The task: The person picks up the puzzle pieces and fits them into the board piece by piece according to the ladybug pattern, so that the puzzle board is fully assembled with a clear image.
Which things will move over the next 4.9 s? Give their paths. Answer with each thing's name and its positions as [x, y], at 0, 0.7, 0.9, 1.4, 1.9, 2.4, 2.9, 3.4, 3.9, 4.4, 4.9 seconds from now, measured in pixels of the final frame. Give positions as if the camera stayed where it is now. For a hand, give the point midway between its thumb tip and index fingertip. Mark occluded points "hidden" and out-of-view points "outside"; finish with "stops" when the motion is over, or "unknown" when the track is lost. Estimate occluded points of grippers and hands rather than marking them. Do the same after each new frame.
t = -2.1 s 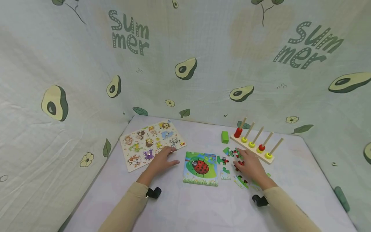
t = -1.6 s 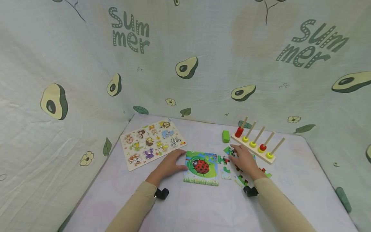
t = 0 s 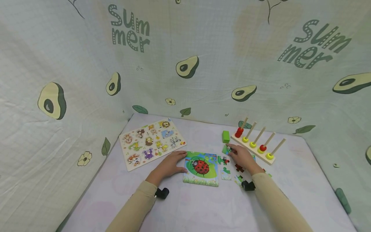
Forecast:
green corner jigsaw piece: [227, 150] [223, 150] [221, 150] [219, 151] [215, 151] [209, 152] [207, 153] [206, 152] [204, 153] stops
right hand: [229, 150] [228, 150] [226, 150] [222, 150] [217, 150] [211, 152] [210, 153] [207, 152] [205, 153] stops

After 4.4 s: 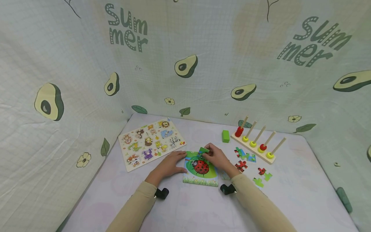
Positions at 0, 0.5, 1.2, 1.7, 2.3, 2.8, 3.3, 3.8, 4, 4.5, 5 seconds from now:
green corner jigsaw piece: [203, 151] [202, 152] [199, 155] [198, 154] [197, 155] [197, 154] [197, 154] [195, 155] [194, 155] [191, 156] [191, 156]
right hand: [204, 154] [203, 153] [201, 154] [200, 156] [198, 156] [198, 155] [198, 154] [199, 157] [198, 157] [194, 159] [194, 158]

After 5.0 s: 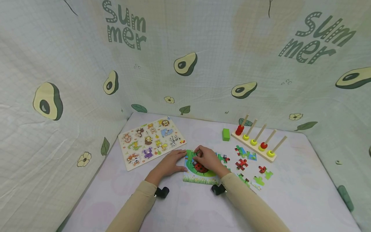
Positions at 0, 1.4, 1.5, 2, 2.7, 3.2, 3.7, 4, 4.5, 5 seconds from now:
right hand: [195, 157] [193, 157] [193, 157] [194, 159] [193, 159] [193, 159] [198, 157] [206, 156] [226, 155] [241, 152]

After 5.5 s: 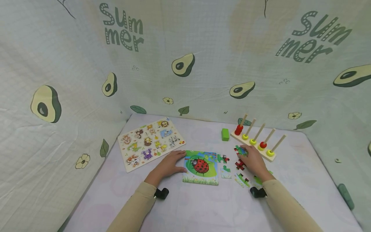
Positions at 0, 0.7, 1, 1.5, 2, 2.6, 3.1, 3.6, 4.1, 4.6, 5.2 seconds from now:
blue-green edge jigsaw piece: [240, 150] [233, 152] [233, 152] [233, 151] [232, 151] [232, 152] [231, 152] [227, 151] [218, 154] [207, 155] [201, 155]
right hand: [242, 152] [238, 153] [238, 153] [238, 154] [237, 154] [237, 154] [237, 153] [234, 152] [224, 155] [213, 157] [205, 157]

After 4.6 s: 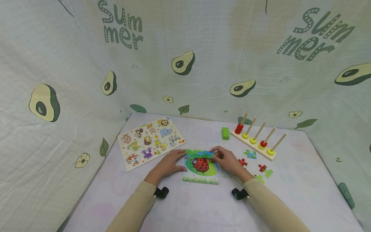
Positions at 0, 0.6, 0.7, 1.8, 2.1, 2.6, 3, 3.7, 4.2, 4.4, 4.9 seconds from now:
blue-green edge jigsaw piece: [207, 154] [201, 155] stops
right hand: [213, 156] [205, 156] [204, 156] [201, 160] [200, 160] [201, 160] [204, 159] [204, 159] [208, 158] [211, 157] [225, 157]

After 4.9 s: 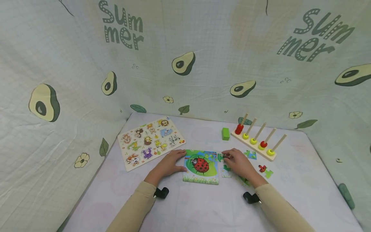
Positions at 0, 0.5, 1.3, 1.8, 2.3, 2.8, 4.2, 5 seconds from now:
blue-green corner jigsaw piece: [251, 155] [251, 155] [251, 154] [249, 154] [247, 154] [247, 153] [224, 155] [211, 156]
right hand: [225, 158] [244, 156] [256, 157] [253, 157] [253, 156] [252, 156] [230, 155] [215, 157]

